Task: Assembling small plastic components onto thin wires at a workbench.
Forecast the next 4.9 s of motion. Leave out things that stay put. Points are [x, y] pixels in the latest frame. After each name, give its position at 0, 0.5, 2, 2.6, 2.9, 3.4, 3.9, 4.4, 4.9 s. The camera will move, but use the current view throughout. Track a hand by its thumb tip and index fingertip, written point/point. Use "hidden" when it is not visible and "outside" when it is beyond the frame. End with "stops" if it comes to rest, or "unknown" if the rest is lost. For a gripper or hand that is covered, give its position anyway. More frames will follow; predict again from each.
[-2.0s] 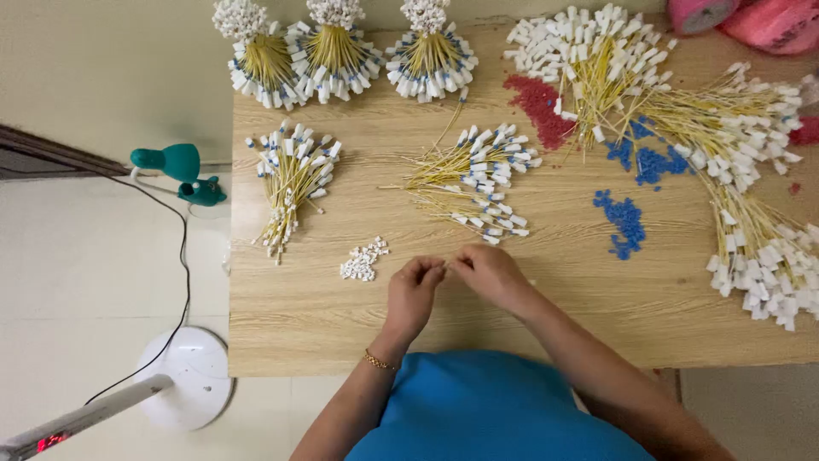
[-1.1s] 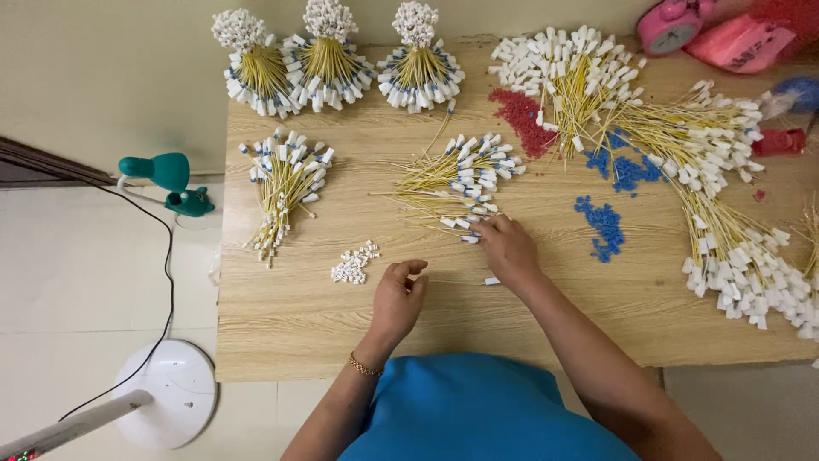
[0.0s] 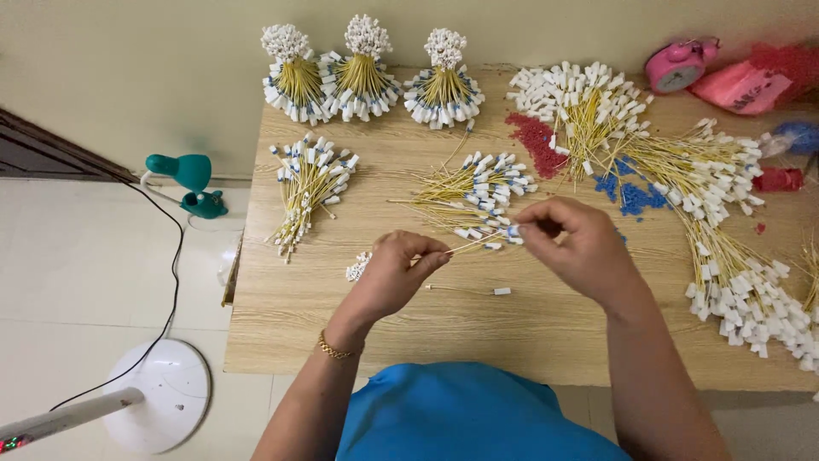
yellow wire with white sleeve: [479, 242] [457, 241] [461, 235] [461, 245] [464, 273] [471, 266] [470, 254] stops
small white plastic connector: hidden hidden hidden hidden hidden hidden [416, 246] [452, 257] [452, 259]
left hand: [448, 257]/[446, 256] [448, 250]/[444, 248] [439, 236]/[445, 242] [441, 249]/[447, 250] [439, 276]/[446, 277] [381, 251]/[376, 252] [413, 243]/[413, 244] [447, 263]/[451, 254] [445, 260]/[451, 262]
right hand: [522, 232]/[519, 222] [463, 247]/[466, 231] [460, 241]/[467, 237] [462, 249]/[466, 249] [464, 279]/[469, 282] [466, 273]/[470, 276] [465, 257]/[470, 261] stops

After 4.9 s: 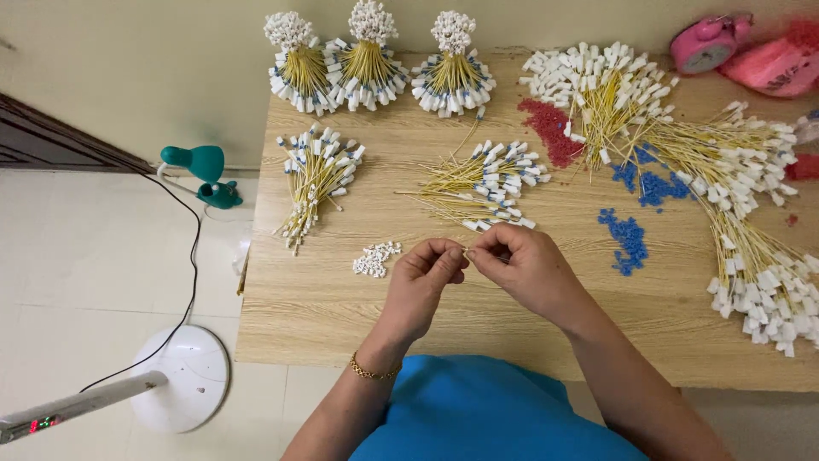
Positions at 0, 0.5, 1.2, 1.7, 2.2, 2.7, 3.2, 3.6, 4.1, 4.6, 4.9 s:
yellow wire with white sleeve: [476, 252] [478, 249] [481, 252] [483, 252] [482, 254] [478, 273] [478, 283] stops
yellow wire with white sleeve: hidden hidden hidden hidden hidden hidden [489, 231] [485, 253] [485, 239] [474, 244] [477, 246]
small white plastic connector: [462, 251] [461, 248] [460, 251] [462, 253] [461, 252] [457, 274] [453, 276] [450, 278] stops
left hand: [455, 253]/[462, 254] [450, 253]/[460, 250] [449, 254]/[462, 245] [455, 257]/[466, 248] [452, 256]/[463, 249] [450, 277]/[455, 273] [439, 273]/[434, 255] [486, 259]/[487, 250] [462, 251]/[462, 250] [441, 242]/[451, 240] [452, 249]/[457, 244]
right hand: [473, 254]/[478, 256] [475, 248]/[481, 254] [476, 255]/[481, 258] [475, 257]/[480, 258] [472, 254]/[470, 259] [462, 276]/[467, 278] [486, 249]/[494, 245] [499, 263]/[499, 252] [503, 242]/[504, 230] [480, 249]/[483, 251] [479, 250]/[479, 252]

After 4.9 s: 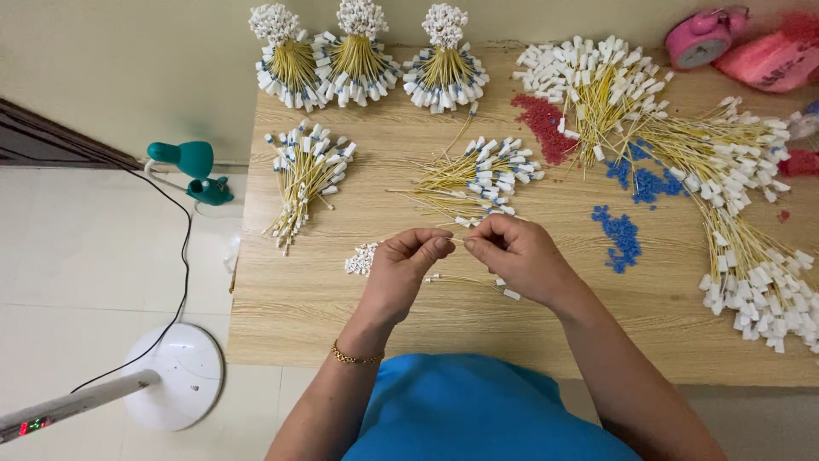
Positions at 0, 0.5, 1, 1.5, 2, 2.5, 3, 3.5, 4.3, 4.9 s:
yellow wire with white sleeve: [468, 239] [465, 244] [469, 266] [469, 258] [466, 251] [469, 242] [468, 245] [469, 247] [469, 249] [473, 261]
small white plastic connector: hidden hidden hidden hidden [408, 236] [446, 240] [446, 242] [446, 242] [453, 246] [454, 256]
left hand: [443, 243]/[449, 238] [447, 246]/[448, 247] [389, 243]/[385, 236] [396, 246]/[388, 247] [410, 238]/[407, 239] [435, 242]/[443, 233] [435, 245]/[441, 236] [436, 246]/[442, 237] [444, 250]/[448, 243] [446, 259]/[449, 253]
right hand: [470, 243]/[471, 245] [464, 248]/[464, 245] [463, 265]/[467, 270] [462, 258]/[461, 263] [458, 251]/[456, 256] [462, 245]/[463, 247] [461, 249]/[464, 249] [462, 250]/[464, 249] [462, 251]/[465, 252] [461, 259]/[463, 264]

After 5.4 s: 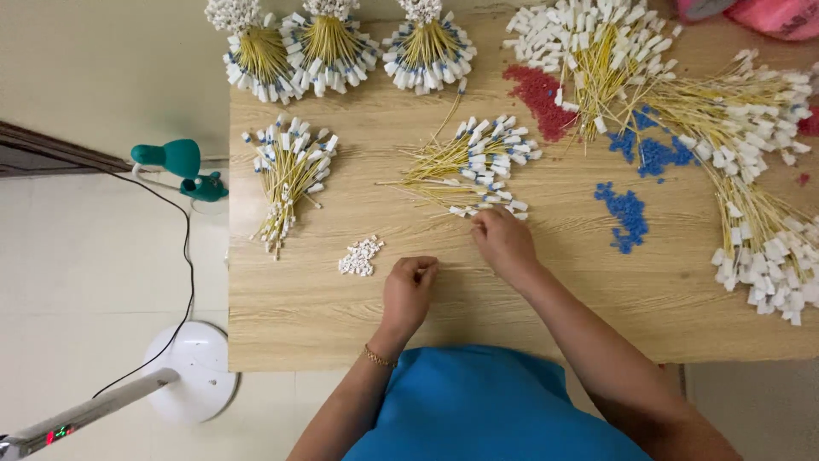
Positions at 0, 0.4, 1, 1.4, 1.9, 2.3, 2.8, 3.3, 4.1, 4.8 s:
yellow wire with white sleeve: [435, 202] [434, 207] [445, 243] [448, 248] [452, 248] [459, 242] [459, 247] [468, 259] [466, 238] [467, 244]
small white plastic connector: hidden hidden hidden hidden hidden hidden hidden hidden [419, 233] [446, 240]
left hand: [434, 268]/[432, 263] [429, 273]/[428, 266] [451, 253]/[452, 225] [454, 252]/[452, 248] [444, 254]/[445, 250] [427, 243]/[435, 237] [437, 246]/[441, 251] [378, 237]/[372, 233] [424, 237]/[420, 233] [438, 249]/[443, 238]
right hand: [473, 228]/[477, 222] [452, 227]/[456, 208] [471, 246]/[469, 222] [478, 244]/[474, 231] [454, 255]/[460, 240] [460, 246]/[463, 244] [457, 250]/[458, 247] [464, 262]/[468, 266] [459, 238]/[462, 242] [461, 248]/[462, 245]

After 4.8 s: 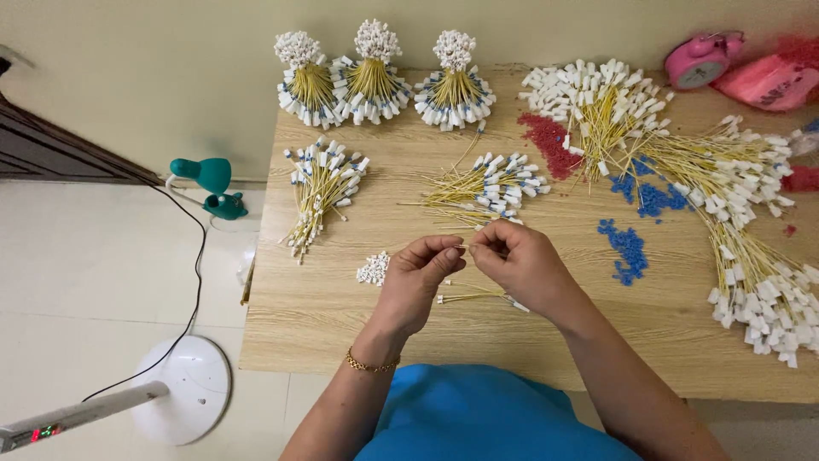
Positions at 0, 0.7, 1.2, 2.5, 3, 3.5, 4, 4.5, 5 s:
yellow wire with white sleeve: [481, 247] [484, 249] [484, 250] [479, 275] stops
yellow wire with white sleeve: hidden hidden hidden [453, 225] [453, 226] [458, 234] [465, 243] [490, 224] [489, 239]
small white plastic connector: [459, 247] [457, 248] [456, 248] [458, 275] [446, 279] stops
left hand: [453, 254]/[458, 244] [451, 256]/[455, 244] [450, 255]/[453, 244] [453, 284]/[456, 278] [439, 290]/[439, 279] [460, 248]/[457, 221] [475, 250]/[478, 246] [441, 236]/[443, 234] [482, 244]/[484, 244]
right hand: [475, 251]/[475, 250] [476, 254]/[482, 255] [474, 256]/[479, 256] [466, 280]/[471, 280] [472, 244]/[485, 233] [481, 244]/[494, 248] [495, 242]/[492, 237] [539, 212]/[538, 206] [505, 240]/[505, 231]

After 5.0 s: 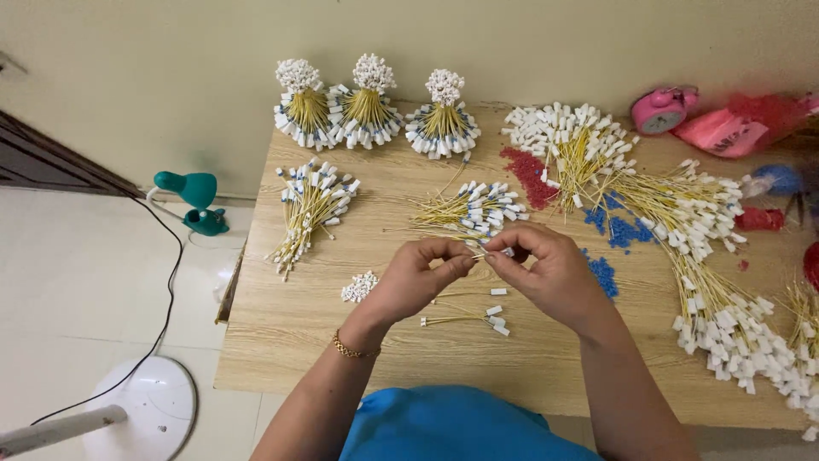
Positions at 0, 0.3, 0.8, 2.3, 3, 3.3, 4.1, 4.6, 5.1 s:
yellow wire with white sleeve: [477, 256] [489, 252] [465, 256] [469, 262] [467, 257] [465, 270] [473, 278] [471, 275] [477, 278]
left hand: [470, 263]/[471, 264] [438, 262]/[441, 263] [453, 263]/[455, 261] [449, 261]/[453, 260] [444, 258]/[449, 261] [445, 270]/[449, 272] [390, 280]/[386, 281] [439, 276]/[442, 268] [443, 281]/[447, 272]
right hand: [491, 259]/[492, 251] [536, 250]/[536, 244] [465, 263]/[467, 257] [467, 267]/[468, 266] [466, 261]/[466, 260] [464, 271]/[469, 274] [468, 282]/[473, 287] stops

